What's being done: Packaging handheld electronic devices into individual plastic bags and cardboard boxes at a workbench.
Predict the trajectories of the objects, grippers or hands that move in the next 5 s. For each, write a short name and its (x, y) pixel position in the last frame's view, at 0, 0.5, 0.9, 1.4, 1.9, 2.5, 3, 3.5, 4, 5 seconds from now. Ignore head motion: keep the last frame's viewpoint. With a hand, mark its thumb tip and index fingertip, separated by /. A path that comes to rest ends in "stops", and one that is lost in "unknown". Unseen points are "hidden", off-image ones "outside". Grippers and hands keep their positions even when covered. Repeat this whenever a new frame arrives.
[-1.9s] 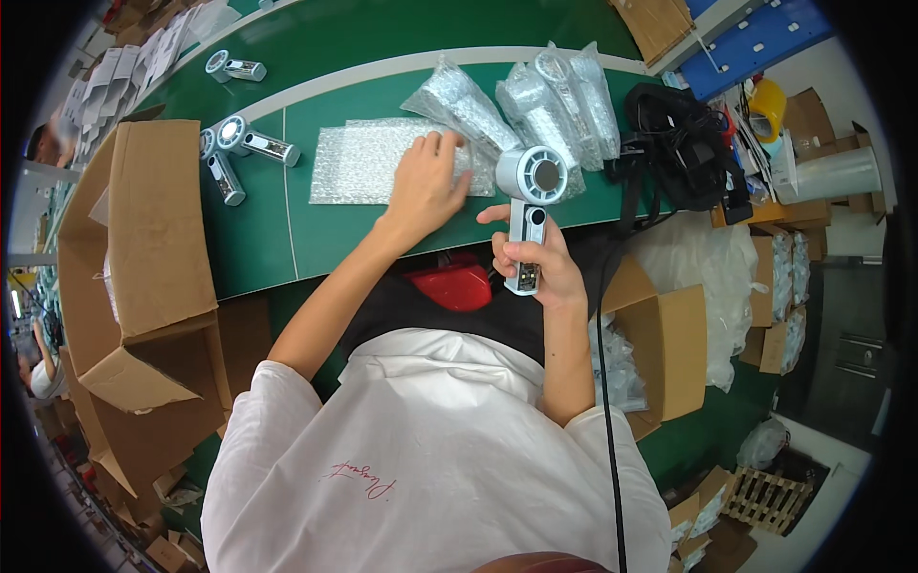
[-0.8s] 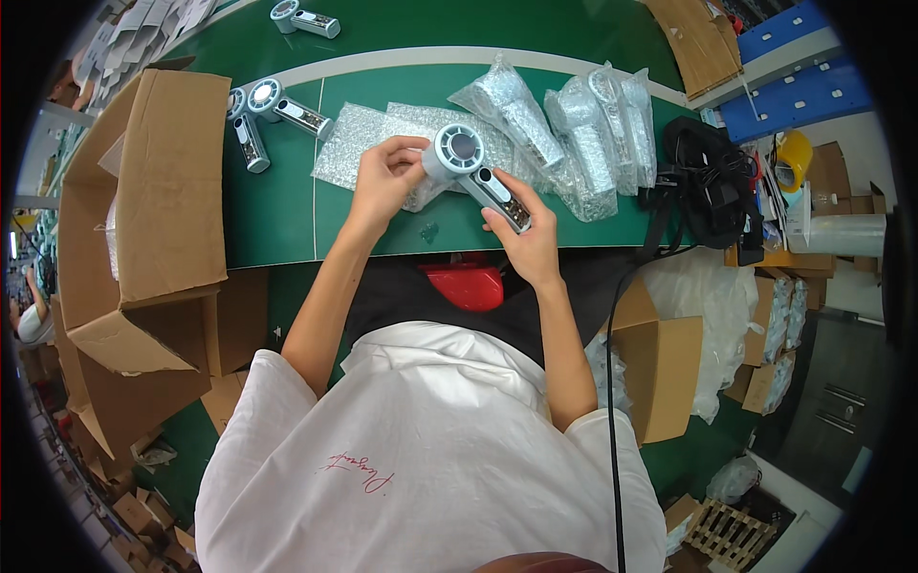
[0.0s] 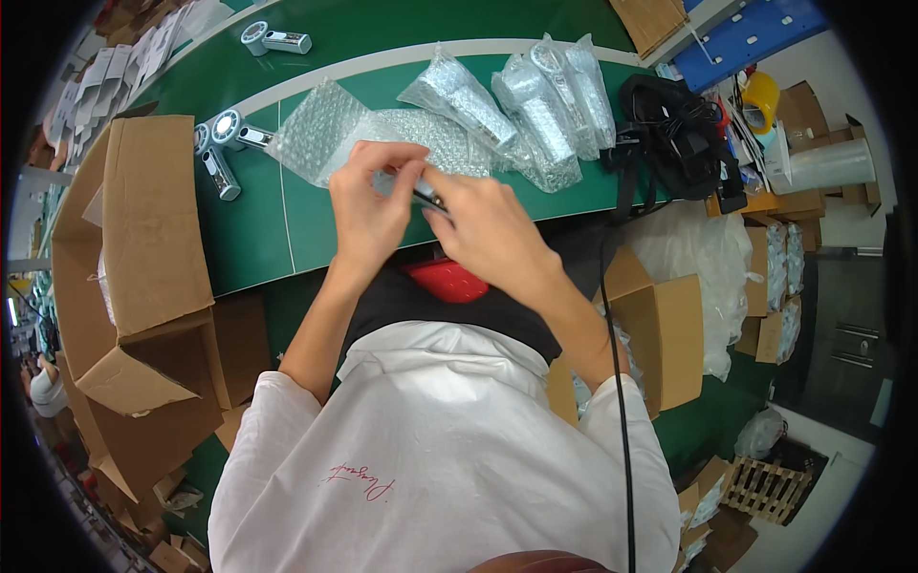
light blue handheld fan: (413, 186) (514, 123) (502, 215) (581, 91) (580, 86) (562, 71) (483, 93) stops
clear bubble wrap bag: (330, 139) (480, 128) (482, 209) (580, 88) (577, 86) (562, 71) (483, 93) stops
light blue handheld fan: (275, 40) (275, 40) (275, 40) (275, 40) (325, 13) (339, 74) (450, 124) (528, 169) (550, 202) (443, 211)
clear bubble wrap bag: (427, 140) (427, 140) (427, 140) (427, 140) (427, 140) (427, 140) (427, 140) (399, 149) (376, 166) (329, 183)
left hand: (401, 170)/(404, 153) (476, 124)/(475, 91) (572, 208)/(592, 188) (408, 54)/(403, 38) (372, 21)/(356, 22) (322, 135)/(341, 116) (444, 215)/(464, 198) (468, 168)/(466, 154) (438, 196)/(425, 189) (380, 227)/(387, 212)
right hand: (449, 209)/(443, 171) (593, 174)/(528, 150) (571, 186)/(507, 159) (573, 133)/(575, 111) (564, 141)/(569, 117) (550, 125)/(547, 108) (489, 131)/(485, 110) (552, 163)/(504, 156) (572, 209)/(535, 201) (453, 255)/(462, 207)

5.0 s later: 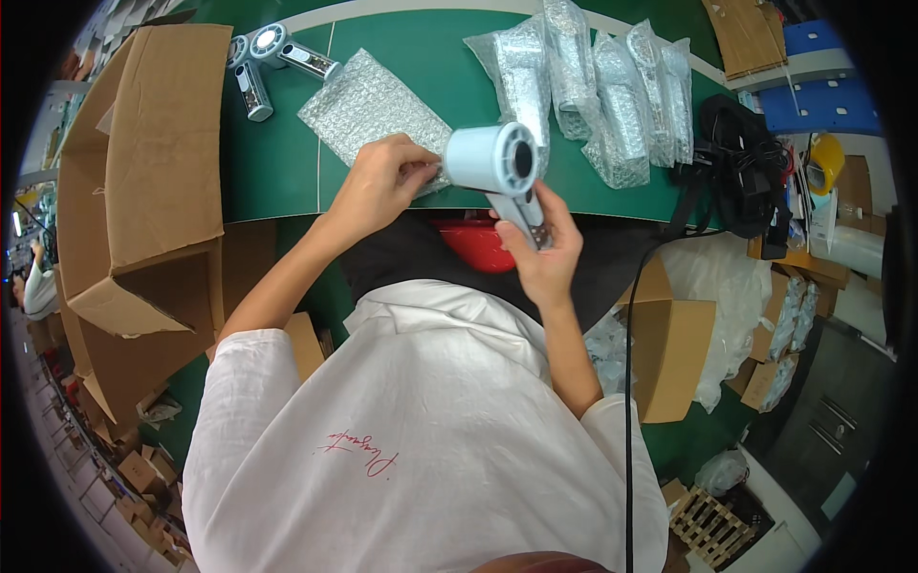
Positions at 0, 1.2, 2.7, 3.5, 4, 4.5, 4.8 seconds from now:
light blue handheld fan: (569, 64) (569, 64) (567, 39) (552, 56) (555, 57) (547, 54) (549, 68)
clear bubble wrap bag: (569, 64) (569, 64) (566, 37) (552, 54) (555, 55) (546, 53) (550, 66)
light blue handheld fan: (505, 182) (482, 169) (454, 93) (454, 93) (454, 93) (454, 93) (430, 95)
clear bubble wrap bag: (373, 117) (434, 119) (454, 93) (454, 93) (454, 93) (454, 93) (430, 95)
bubble-wrapped fan: (521, 83) (521, 83) (521, 83) (557, 60) (558, 60) (554, 54) (608, 80)
left hand: (421, 176)/(432, 162) (454, 193)/(468, 167) (548, 119)/(571, 107) (530, 118)/(544, 111) stops
right hand: (497, 226)/(518, 177) (494, 241)/(482, 181) (569, 138)/(580, 127) (627, 159)/(650, 141) (649, 154)/(673, 140) (650, 134)/(656, 140) (672, 142)/(672, 158)

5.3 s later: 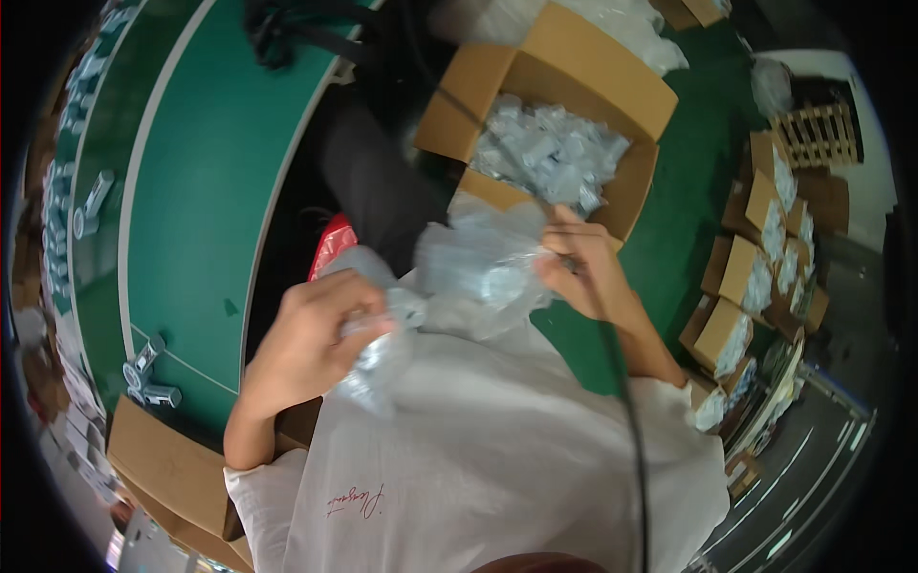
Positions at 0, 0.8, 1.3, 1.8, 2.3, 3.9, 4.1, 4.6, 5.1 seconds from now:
light blue handheld fan: (377, 315) (554, 149) hidden hidden hidden hidden hidden hidden hidden
clear bubble wrap bag: (377, 315) (554, 149) hidden hidden hidden hidden hidden hidden hidden
bunch of bubble-wrapped fans: (485, 266) (573, 163) (545, 152) hidden hidden hidden hidden hidden hidden
light blue handheld fan: (93, 203) (93, 203) (93, 203) (93, 203) (114, 117) hidden hidden (161, 187) (138, 232)
stack of bubble wrap bags: hidden hidden hidden (190, 521) (218, 478) (188, 546) (191, 537) (197, 566) (198, 550)
left hand: (383, 326)/(375, 316) (546, 190)/(545, 185) (391, 271)/(389, 264) (184, 525)/(180, 523) (191, 478)/(191, 484) outside/(177, 562) outside/(182, 560) outside outside
right hand: (536, 270)/(559, 275) (559, 173)/(549, 158) (520, 164)/(511, 160) (136, 74)/(137, 44) (152, 82)/(155, 57) unknown

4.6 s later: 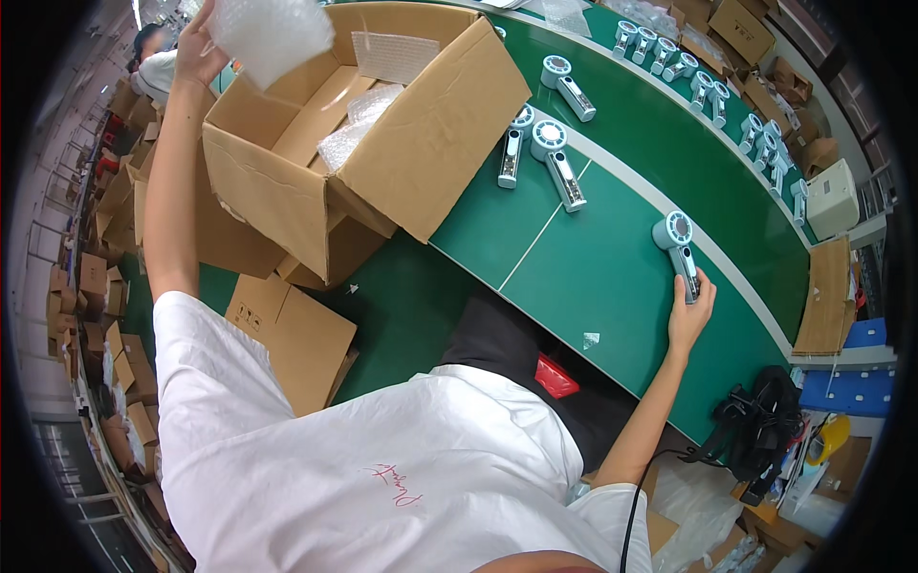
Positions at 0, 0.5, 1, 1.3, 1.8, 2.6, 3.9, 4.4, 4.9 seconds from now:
stack of bubble wrap bags: (270, 33) (304, 67) (157, 71) (223, 166) (481, 149) (678, 339) (678, 343) (632, 274) (588, 257)
thin white plastic tie: hidden (379, 45) (310, 63) (358, 61) (370, 83) (387, 113) hidden hidden hidden
left hand: (211, 4)/outside (238, 17)/(270, 10) (118, 83)/(132, 56) (170, 85)/(191, 66) (474, 69)/(467, 43) (396, 111)/(419, 95) (176, 124)/(176, 118) (631, 316)/(657, 300) (639, 297)/(621, 267)
right hand: (678, 280)/(694, 271) (407, 86)/(425, 53) (374, 84)/(394, 73) (363, 32)/(351, 43) (564, 143)/(535, 87) (696, 345)/(679, 323) (699, 355)/(679, 335) (631, 294)/(637, 286) (692, 292)/(708, 281)

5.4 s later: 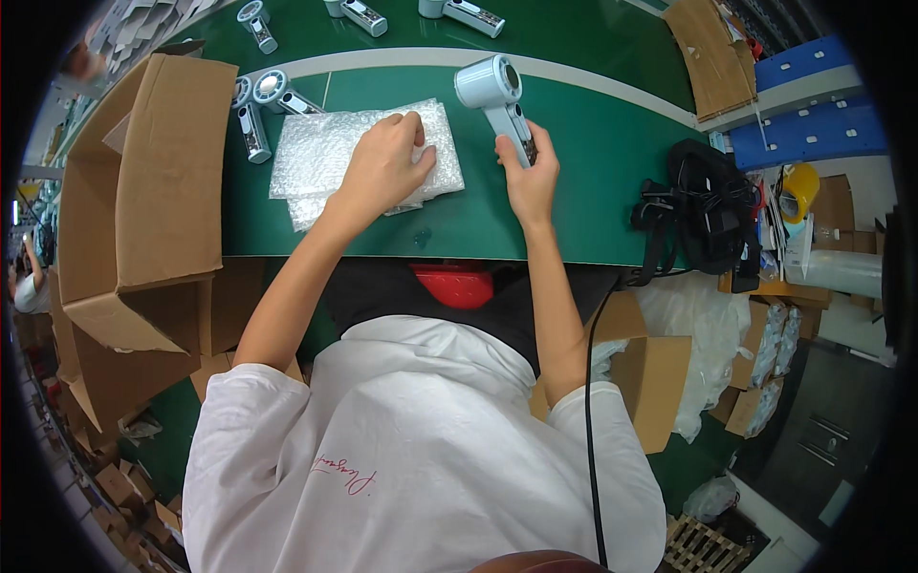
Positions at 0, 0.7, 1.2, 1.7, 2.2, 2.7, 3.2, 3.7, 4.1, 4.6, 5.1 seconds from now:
light blue handheld fan: (501, 109) (486, 126) (439, 149) (597, 140) (643, 193) (648, 187) (641, 149) (633, 162) (637, 146) stops
clear bubble wrap bag: (351, 152) (341, 152) (326, 142) (593, 56) (637, 176) (646, 195) (649, 157) (626, 169) (635, 149) stops
light blue handheld fan: (465, 13) (465, 13) (465, 13) (465, 13) (465, 13) (465, 13) (465, 13) (465, 13) (465, 13) (623, 38) (465, 156)
clear bubble wrap bag: hidden hidden hidden hidden hidden hidden hidden hidden (352, 166) (334, 173) (337, 163)
left hand: (425, 155)/(415, 147) (407, 148)/(409, 132) (392, 111)/(397, 91) (591, 137)/(616, 132) (671, 144)/(683, 140) (638, 145)/(660, 144) (637, 84)/(645, 82) (507, 165)/(493, 144) (427, 151)/(412, 145) (417, 157)/(418, 145) (406, 153)/(411, 140)
right hand: (498, 137)/(513, 121) (481, 163)/(492, 144) (466, 180)/(475, 146) (622, 158)/(581, 140) (671, 236)/(638, 183) (627, 192)/(642, 154) (662, 176)/(659, 133) (616, 192)/(624, 156) (622, 103)/(631, 78) (605, 39)/(615, 45) (464, 195)/(475, 158)

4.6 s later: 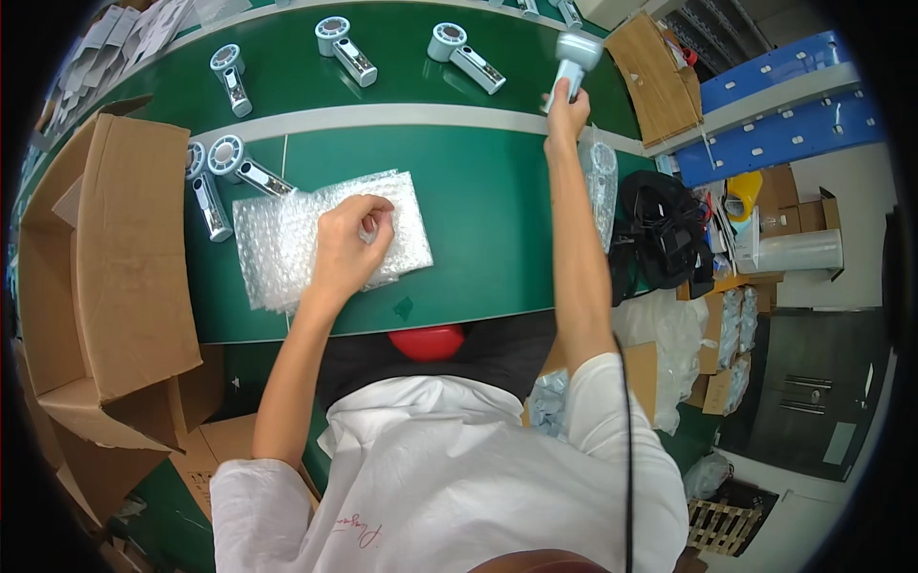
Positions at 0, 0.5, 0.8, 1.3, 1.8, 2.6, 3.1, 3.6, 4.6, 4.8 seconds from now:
light blue handheld fan: (571, 72) (422, 203) (411, 202) (521, 166) (570, 227) (524, 247) (575, 243) (522, 255) (532, 247) (513, 250)
clear bubble wrap bag: (304, 246) (307, 236) (310, 238) (453, 135) (503, 193) (524, 185) (518, 203) (482, 185) (595, 191) (567, 207)
left hand: (388, 224)/(388, 211) (376, 220)/(380, 206) (359, 197)/(356, 178) (483, 238)/(506, 232) (523, 241)/(535, 228) (560, 225)/(578, 218) (546, 236)/(561, 218) (514, 232)/(520, 220) (541, 261)/(555, 251) (511, 236)/(520, 225)
right hand: (558, 79)/(566, 82) (438, 257)/(445, 218) (438, 261)/(435, 221) (528, 207)/(526, 182) (575, 278)/(586, 257) (547, 291)/(562, 265) (597, 293)/(594, 267) (542, 305)/(559, 286) (584, 301)/(587, 266) (570, 308)/(568, 272)

